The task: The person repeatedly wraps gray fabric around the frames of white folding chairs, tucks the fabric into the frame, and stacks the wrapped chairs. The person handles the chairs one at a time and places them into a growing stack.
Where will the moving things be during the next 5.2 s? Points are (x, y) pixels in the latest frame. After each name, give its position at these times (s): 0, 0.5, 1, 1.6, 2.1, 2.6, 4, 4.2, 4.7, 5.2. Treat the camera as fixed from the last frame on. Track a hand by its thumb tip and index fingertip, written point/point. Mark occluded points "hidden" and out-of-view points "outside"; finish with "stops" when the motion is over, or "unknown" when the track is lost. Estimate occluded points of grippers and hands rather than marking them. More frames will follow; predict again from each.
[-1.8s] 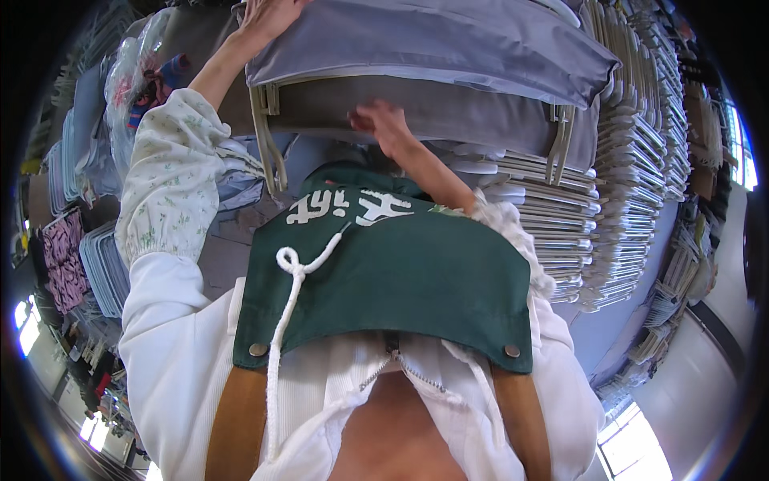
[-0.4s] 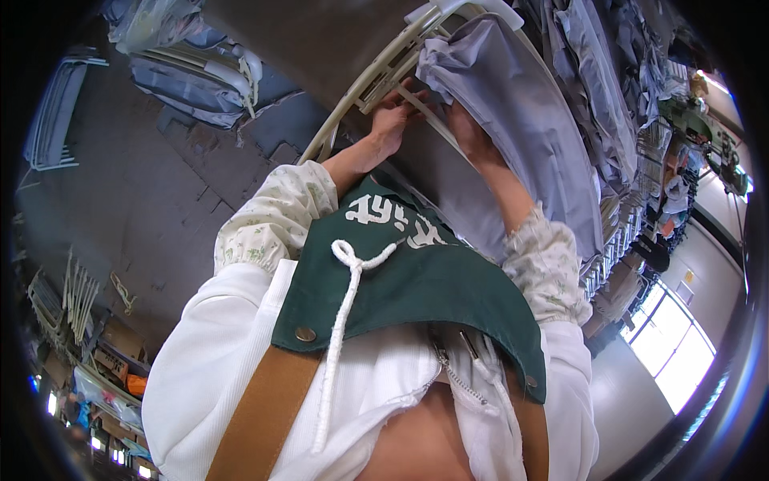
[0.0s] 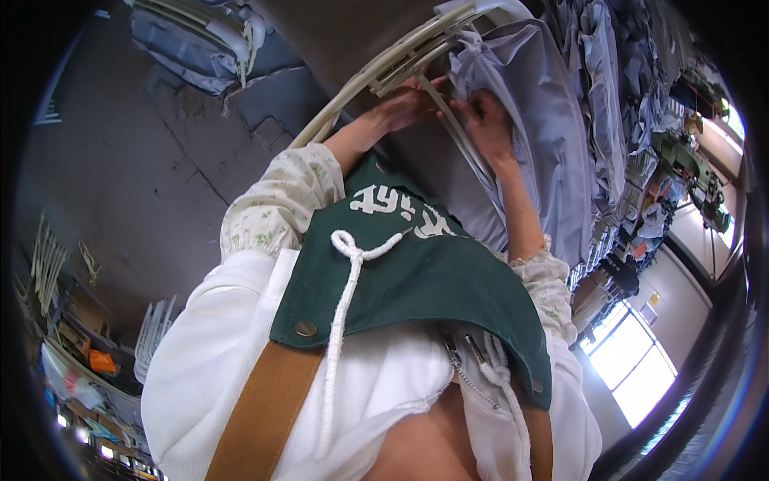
folding frame wrapped in gray fabric: (517, 138) (524, 132) (509, 130) (495, 139) (497, 135) (498, 129) (493, 148) (480, 141) (491, 162) (469, 133)
left hand: (438, 98)/(438, 63) (422, 97)/(419, 85) (423, 105)/(426, 97) (421, 97)/(413, 95) (420, 87)/(431, 49) (421, 70)/(434, 41) (413, 80)/(420, 53) (387, 66)/(389, 42) (452, 142)/(476, 106) (584, 200)/(564, 151)
right hand: (460, 102)/(468, 100) (467, 90)/(470, 92) (445, 124)/(451, 100) (422, 141)/(439, 120) (434, 108)/(455, 101) (442, 100)/(459, 97) (432, 122)/(432, 117) (537, 189)/(563, 170) (567, 175)/(588, 166) (586, 193)/(581, 169)

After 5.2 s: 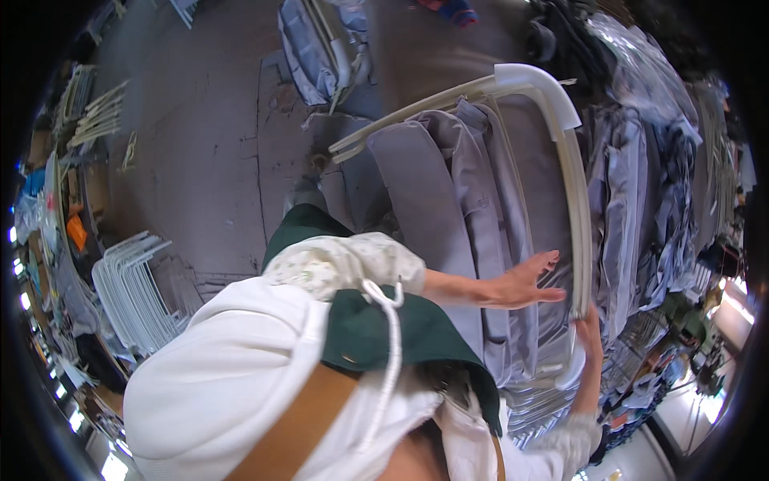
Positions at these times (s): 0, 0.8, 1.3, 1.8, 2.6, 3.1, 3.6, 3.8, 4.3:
folding frame wrapped in gray fabric: (481, 228) (259, 68) (312, 42) (294, 46) (299, 55) stops
white metal folding frame: hidden hidden hidden (286, 336) (295, 380) (243, 408) (304, 459) (414, 423) (513, 229)
left hand: (563, 298)/(559, 253) (247, 32)/(261, 37) (308, 7)/(313, 12) (316, 22)/(311, 20) (276, 220)/(270, 216) (260, 371)/(268, 374) (336, 435)/(334, 434) (397, 382)/(403, 380) (472, 206)/(470, 207)
right hand: (574, 319)/(576, 295) (269, 90)/(275, 48) (304, 30)/(313, 25) (264, 344)/(262, 357) (298, 375)/(293, 376) (216, 414)/(219, 415) outside outside (562, 315)/(567, 305)

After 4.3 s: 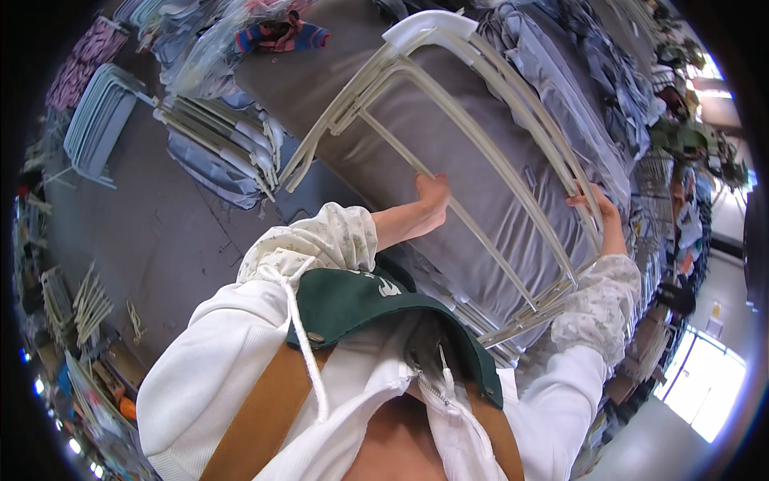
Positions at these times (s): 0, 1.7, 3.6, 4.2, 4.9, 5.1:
white metal folding frame: (481, 168) hidden (434, 176) stops
gray fabric cover with mesh: hidden (637, 195) (464, 224) (437, 204) (406, 194) (414, 184)
left hand: (436, 176)/(435, 178) outside (479, 213)/(474, 203) (461, 206)/(458, 196) (374, 137)/(366, 132) (408, 128)/(400, 117)
right hand: (569, 204)/(567, 194) (668, 300)/(666, 300) (486, 221)/(489, 213) (391, 139)/(392, 130) (371, 127)/(375, 143) (365, 135)/(374, 146)

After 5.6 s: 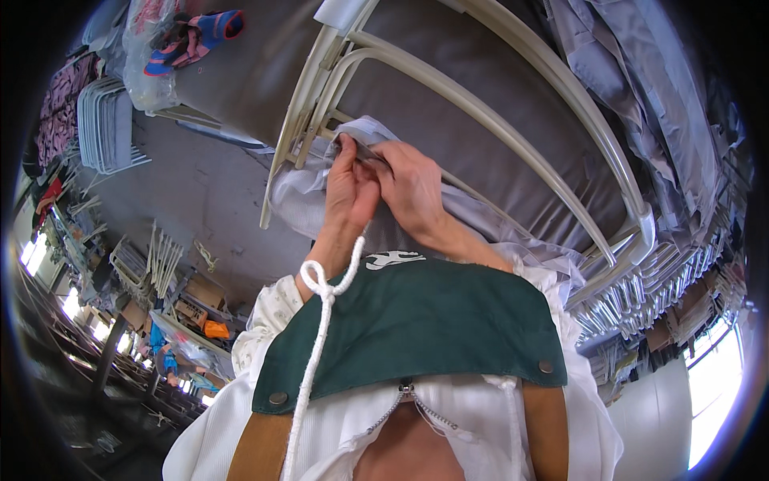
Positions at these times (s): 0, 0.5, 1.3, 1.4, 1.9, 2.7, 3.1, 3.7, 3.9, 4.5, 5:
white metal folding frame: (475, 114) (475, 114) (475, 114) (475, 114) (475, 114) (475, 114) (475, 114) (475, 114) (475, 114) (475, 114) (479, 138)
gray fabric cover with mesh: (408, 210) (423, 221) (471, 243) (464, 250) (510, 276) (476, 254) (468, 257) (478, 273) (492, 239) (493, 216) (477, 232)
left hand: (339, 139)/(358, 135) (344, 122)/(350, 122) (492, 202)/(492, 194) (537, 269)/(543, 259) (557, 278)/(554, 265) (441, 217)/(461, 194) (382, 173)/(405, 154) (431, 121)/(426, 117) (457, 107)/(454, 99) (449, 129)/(445, 118) (443, 155)/(449, 146)
right hand: (367, 157)/(372, 148) (380, 147)/(398, 144) (560, 252)/(560, 259) (557, 254)/(559, 260) (564, 292)/(569, 293) (555, 285)/(561, 273) (559, 288)/(570, 280) (508, 326)/(513, 315) (544, 296)/(544, 285) (576, 231)/(584, 228) (512, 195)/(520, 184)

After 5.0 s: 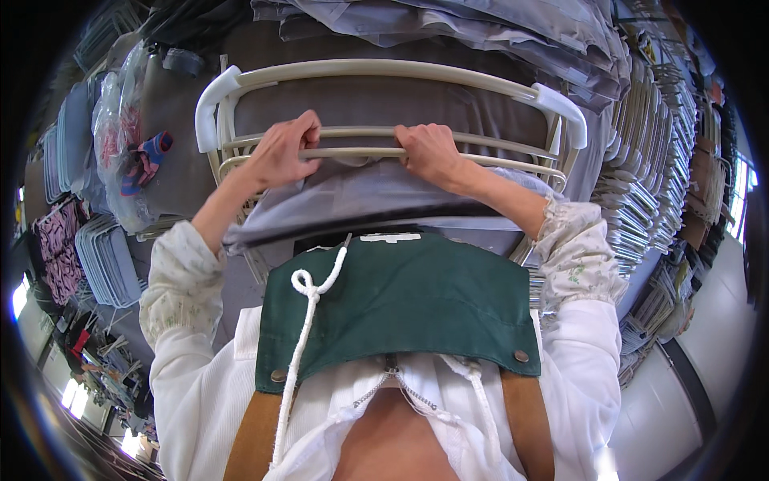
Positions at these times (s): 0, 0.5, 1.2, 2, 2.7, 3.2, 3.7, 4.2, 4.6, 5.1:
gray fabric cover with mesh: (384, 202) (387, 204) (388, 180) (408, 191) (441, 190) (454, 190) (469, 199) (479, 201) (475, 199) (477, 194)
left hand: (312, 156)/(308, 146) (383, 143)/(398, 137) (330, 134)/(335, 125) (398, 154)/(392, 153) (389, 147)/(379, 153) (411, 137)/(400, 142) (496, 165)/(481, 163) (497, 168)/(481, 167) (497, 165)/(479, 166) (520, 145)/(516, 148)
right hand: (403, 157)/(406, 145) (414, 158)/(413, 141) (407, 106)/(406, 107) (462, 154)/(448, 138) (496, 149)/(496, 135) (537, 159)/(532, 149) (544, 168)/(531, 157) (532, 184)/(525, 175) (529, 172)/(524, 164) (532, 167)/(529, 164)

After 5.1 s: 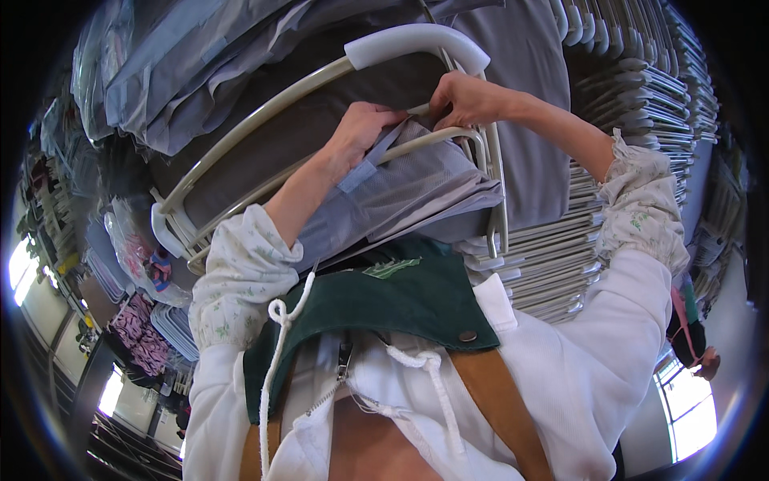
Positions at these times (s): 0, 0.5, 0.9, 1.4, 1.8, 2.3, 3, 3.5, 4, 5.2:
white metal folding frame: (330, 150) (330, 150) (330, 150) (330, 150) (330, 150) (330, 150) (281, 177) (220, 238) stops
gray fabric cover with mesh: (379, 198) (383, 199) (391, 208) (395, 201) (384, 197) (357, 205) (292, 246) (258, 266) (261, 270) (249, 261)
left hand: (407, 114)/(413, 115) (429, 137)/(418, 145) (428, 160)/(413, 148) (430, 161)/(418, 144) (448, 149)/(446, 141) (374, 176)/(373, 166) (220, 227)/(226, 236) (213, 213)/(217, 221) (238, 292)/(232, 283) (198, 258)/(196, 258)
right hand: (438, 130)/(438, 126) (450, 120)/(457, 117) (459, 115)/(465, 111) (475, 121)/(475, 121) (483, 167)/(483, 158) (464, 144)/(467, 137) (231, 238)/(235, 214) (256, 304)/(252, 299) (223, 228)/(224, 223) (210, 219)/(213, 210)

